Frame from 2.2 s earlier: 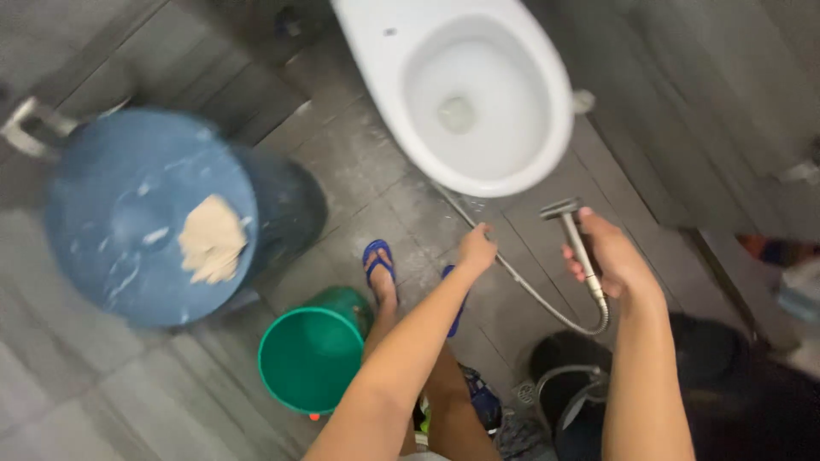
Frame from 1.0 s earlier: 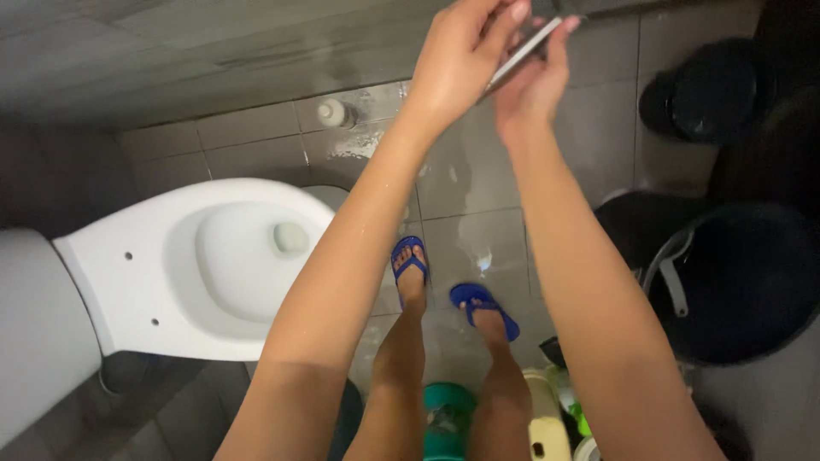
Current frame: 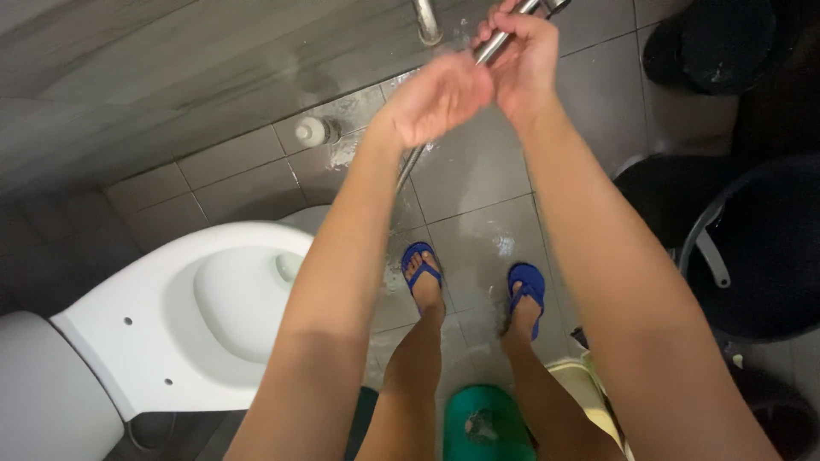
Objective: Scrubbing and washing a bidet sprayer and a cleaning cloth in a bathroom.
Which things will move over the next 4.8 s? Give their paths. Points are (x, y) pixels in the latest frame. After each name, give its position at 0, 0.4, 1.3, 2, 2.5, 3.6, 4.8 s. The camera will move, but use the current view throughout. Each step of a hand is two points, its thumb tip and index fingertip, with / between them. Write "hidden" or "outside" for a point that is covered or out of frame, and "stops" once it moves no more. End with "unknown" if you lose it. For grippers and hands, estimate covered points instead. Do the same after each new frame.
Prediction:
chrome bidet sprayer with hose: (505, 33) (505, 34) (455, 171) (522, 50) (515, 34) (543, 80) (549, 160)
left hand: (464, 56)/(480, 69) (410, 178)/(407, 164) (425, 203)/(428, 212) (454, 127)/(446, 129) (434, 6)/(456, 16) (436, 139)/(430, 142) (433, 232)/(425, 228)
right hand: (501, 21)/(510, 12) (513, 9)/(528, 5) (443, 206)/(433, 212) (504, 49)/(523, 33) (506, 13)/(529, 10) (549, 57)/(557, 64) (564, 124)/(562, 143)

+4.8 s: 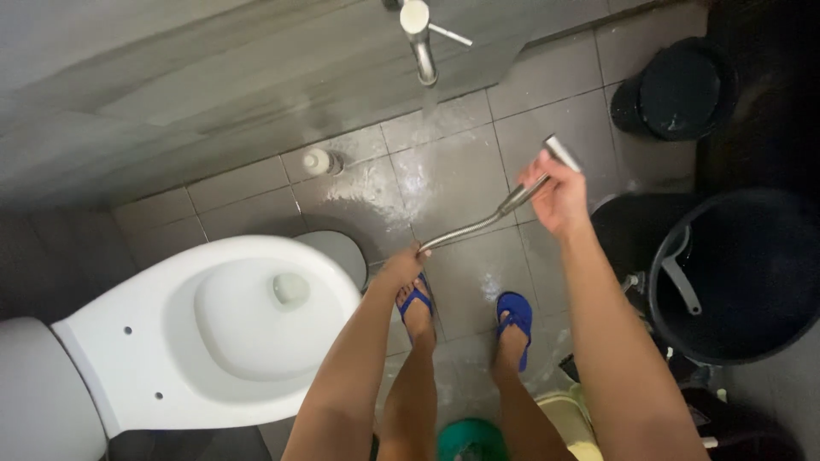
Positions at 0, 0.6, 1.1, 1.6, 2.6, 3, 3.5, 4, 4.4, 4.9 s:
chrome bidet sprayer with hose: (534, 183) (501, 143) (464, 116) (450, 110) (459, 82) (444, 73) (430, 104) (416, 82) (404, 133) (334, 354)
chrome tap lever handle: (448, 35) (448, 35) (448, 35) (448, 35) (448, 35) (448, 35) (448, 35) (434, 15) (429, 14) outside
left hand: (429, 251)/(421, 247) (426, 203)/(432, 193) (437, 193)/(430, 185) (449, 179)/(436, 183) (449, 130)/(449, 114) (443, 96)/(435, 82) (439, 115)/(441, 99) (425, 77)/(419, 77) (410, 127)/(400, 116) (355, 350)/(286, 331)
right hand: (544, 151)/(543, 168) (478, 127)/(483, 136) (440, 107)/(443, 107) (418, 107)/(426, 109) (447, 67)/(448, 54) (423, 52)/(439, 17) (415, 42)/(423, 51) (458, 40)/(445, 12) (454, 69)/(435, 49) (363, 364)/(324, 352)

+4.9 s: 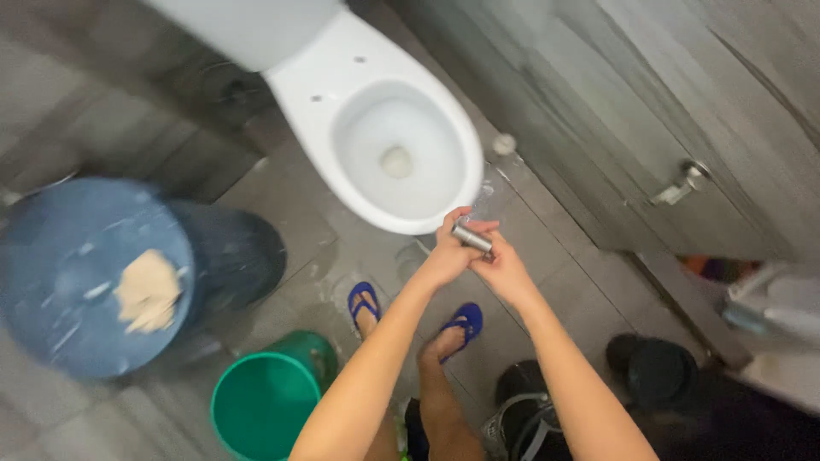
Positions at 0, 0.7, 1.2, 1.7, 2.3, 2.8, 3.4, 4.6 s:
chrome bidet sprayer with hose: (470, 243) (253, 262) (271, 229) (370, 260) (377, 260) (375, 248) (351, 218) (332, 199)
left hand: (483, 255)/(474, 208) (251, 276)/(276, 217) (294, 266)/(317, 262) (323, 240)/(336, 238) (316, 227)/(326, 227) (317, 234)/(325, 229) (306, 233)/(308, 225) (301, 240)/(305, 231)
right hand: (471, 264)/(467, 236) (260, 275)/(243, 249) (253, 240)/(262, 230) (319, 249)/(324, 256) (320, 242)/(324, 253) (316, 228)/(320, 239) (302, 199)/(309, 210) (280, 184)/(286, 193)

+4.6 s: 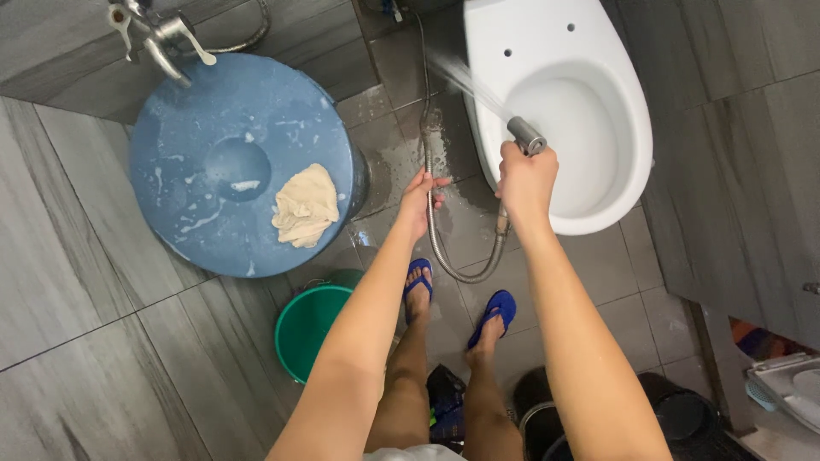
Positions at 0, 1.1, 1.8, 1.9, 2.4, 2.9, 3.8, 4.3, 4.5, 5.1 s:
chrome bidet sprayer with hose: (515, 173) (521, 172) (507, 191) (519, 193) (527, 179) (510, 172) (497, 200) (500, 201) (502, 220) (438, 235)
left hand: (428, 175)/(431, 163) (438, 127)/(434, 130) (446, 139)/(432, 146) (441, 146)/(429, 150) (443, 158)/(438, 149) (437, 140)/(436, 140) (470, 153)/(463, 146) (475, 208)/(485, 182) (493, 230)/(505, 176) (426, 240)/(413, 206)
right hand: (508, 146)/(508, 162) (507, 143)/(507, 153) (487, 168)/(490, 182) (501, 163)/(502, 175) (511, 148)/(510, 161) (491, 141)/(489, 154) (467, 176)/(475, 193) (486, 191)/(490, 187) (486, 221)/(495, 211) (430, 255)/(421, 218)

